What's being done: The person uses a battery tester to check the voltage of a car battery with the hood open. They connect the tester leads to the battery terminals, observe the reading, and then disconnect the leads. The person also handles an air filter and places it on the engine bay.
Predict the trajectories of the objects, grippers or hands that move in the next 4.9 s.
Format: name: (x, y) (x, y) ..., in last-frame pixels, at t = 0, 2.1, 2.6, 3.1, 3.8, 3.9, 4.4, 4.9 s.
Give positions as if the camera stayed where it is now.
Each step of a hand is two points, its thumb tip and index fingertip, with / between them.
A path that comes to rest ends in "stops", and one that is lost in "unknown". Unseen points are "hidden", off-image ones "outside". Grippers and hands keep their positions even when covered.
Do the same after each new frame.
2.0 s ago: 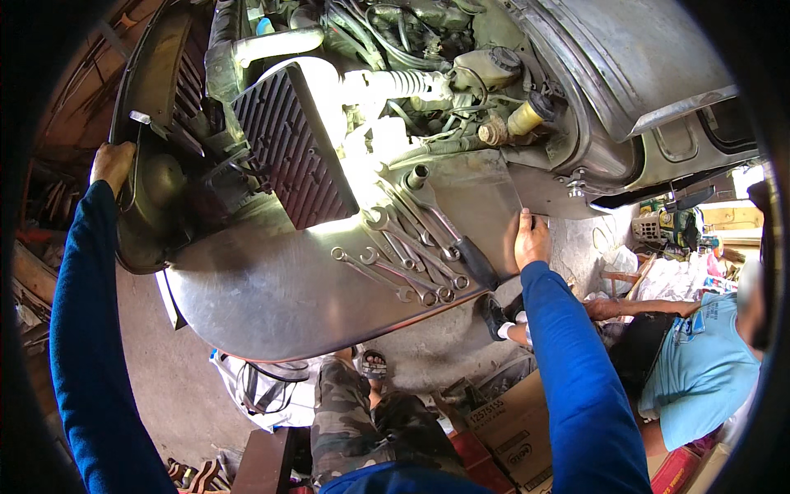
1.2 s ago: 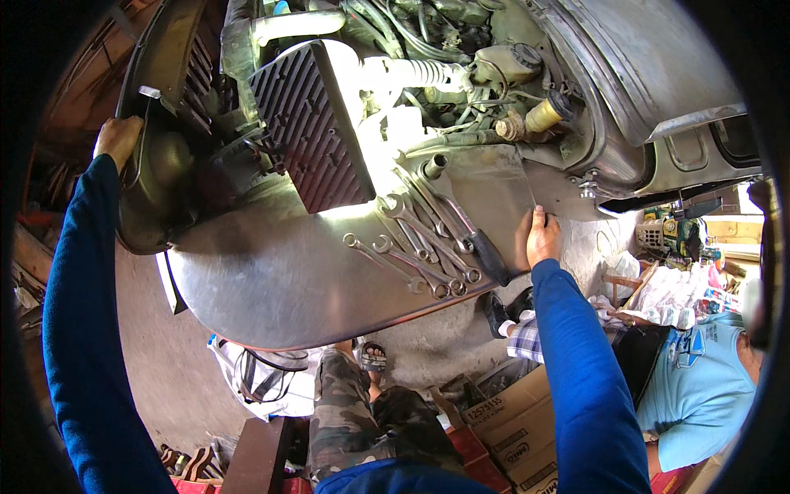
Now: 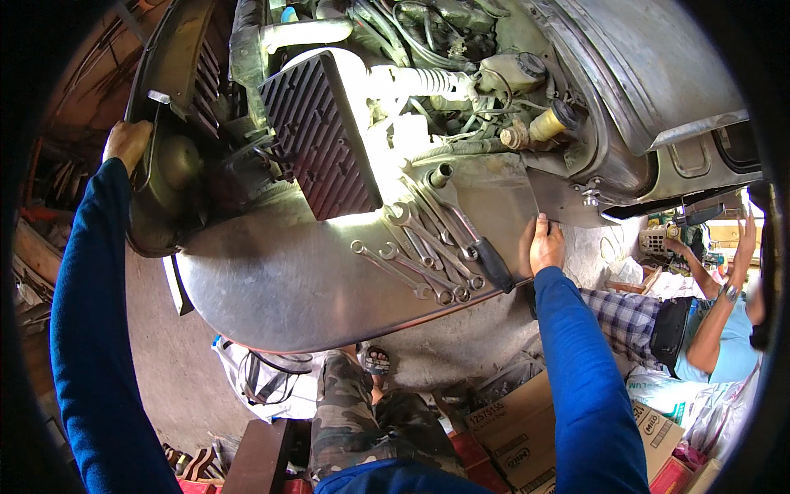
left hand: (144, 128)/(141, 135) (309, 399)/(311, 397) (331, 419)/(335, 407) (350, 399)/(349, 380) (351, 372)/(345, 370) (352, 378)/(345, 375) (331, 412)/(333, 405) (366, 381)/(360, 383)
right hand: (542, 213)/(546, 222) (531, 219)/(535, 230) (523, 221)/(529, 231) (521, 222)/(529, 230) (521, 221)/(528, 228) (520, 221)/(527, 228) (528, 214)/(533, 220) (537, 212)/(539, 216)

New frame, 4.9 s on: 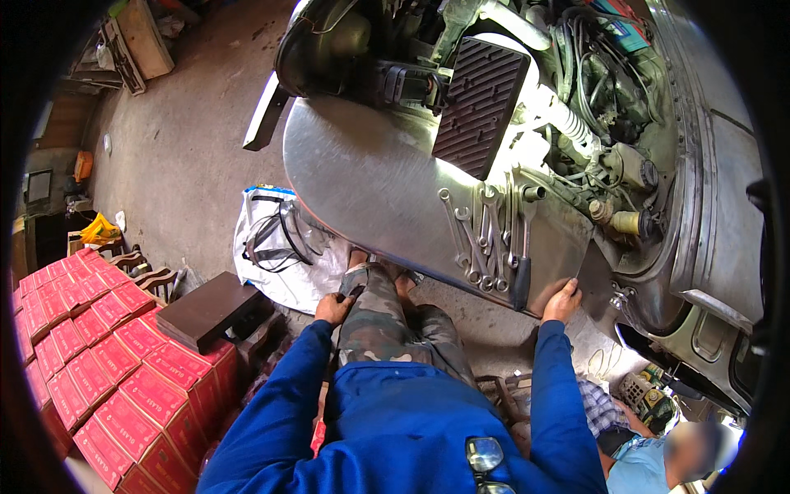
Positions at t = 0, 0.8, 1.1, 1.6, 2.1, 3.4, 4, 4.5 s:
black battery tester with red and black leads: hidden hidden hidden hidden hidden hidden (310, 237) (232, 263)
left hand: (352, 303)/(345, 302) (347, 294)/(344, 294) (354, 287)/(346, 285) (360, 289)/(358, 289) (350, 300)/(350, 300) (317, 232)/(315, 236) (313, 238)/(306, 242) (237, 282)/(223, 256)
right hand: (574, 278)/(573, 283) (566, 278)/(567, 288) (566, 279)/(564, 289) (572, 284)/(571, 292) (572, 283)/(572, 289) (418, 340)/(431, 334) (410, 341)/(428, 340) (337, 296)/(345, 284)

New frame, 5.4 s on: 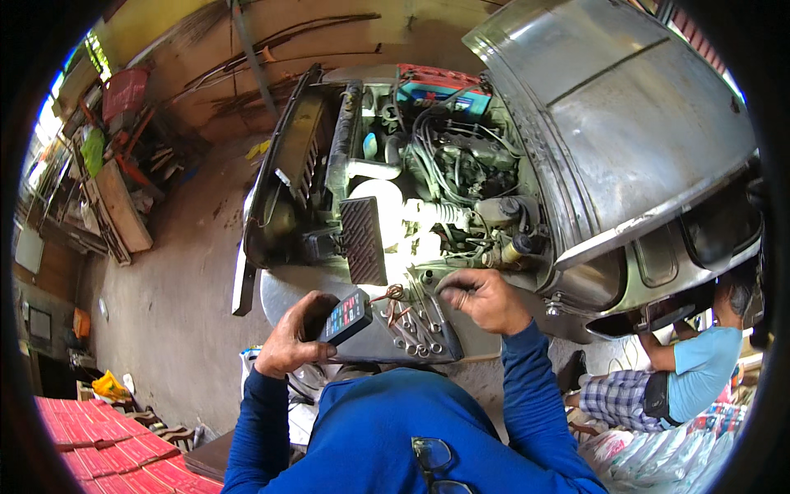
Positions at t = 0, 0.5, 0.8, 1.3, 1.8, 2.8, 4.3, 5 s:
black battery tester with red and black leads: (346, 317) (376, 340) (365, 336) (387, 322) (373, 310) (411, 294) (342, 341) (368, 127)
left hand: (331, 354)/(336, 302) (351, 364)/(380, 333) (340, 327)/(388, 328) (366, 324)/(390, 305) (349, 307)/(391, 304) (423, 309)/(419, 301) (331, 354)/(343, 322) (360, 149)/(352, 96)
right hand: (441, 297)/(437, 291) (417, 307)/(423, 294) (428, 334)/(445, 322) (444, 340)/(464, 324) (475, 320)/(483, 296) (447, 314)/(439, 292) (533, 313)/(526, 318) (523, 146)/(528, 139)

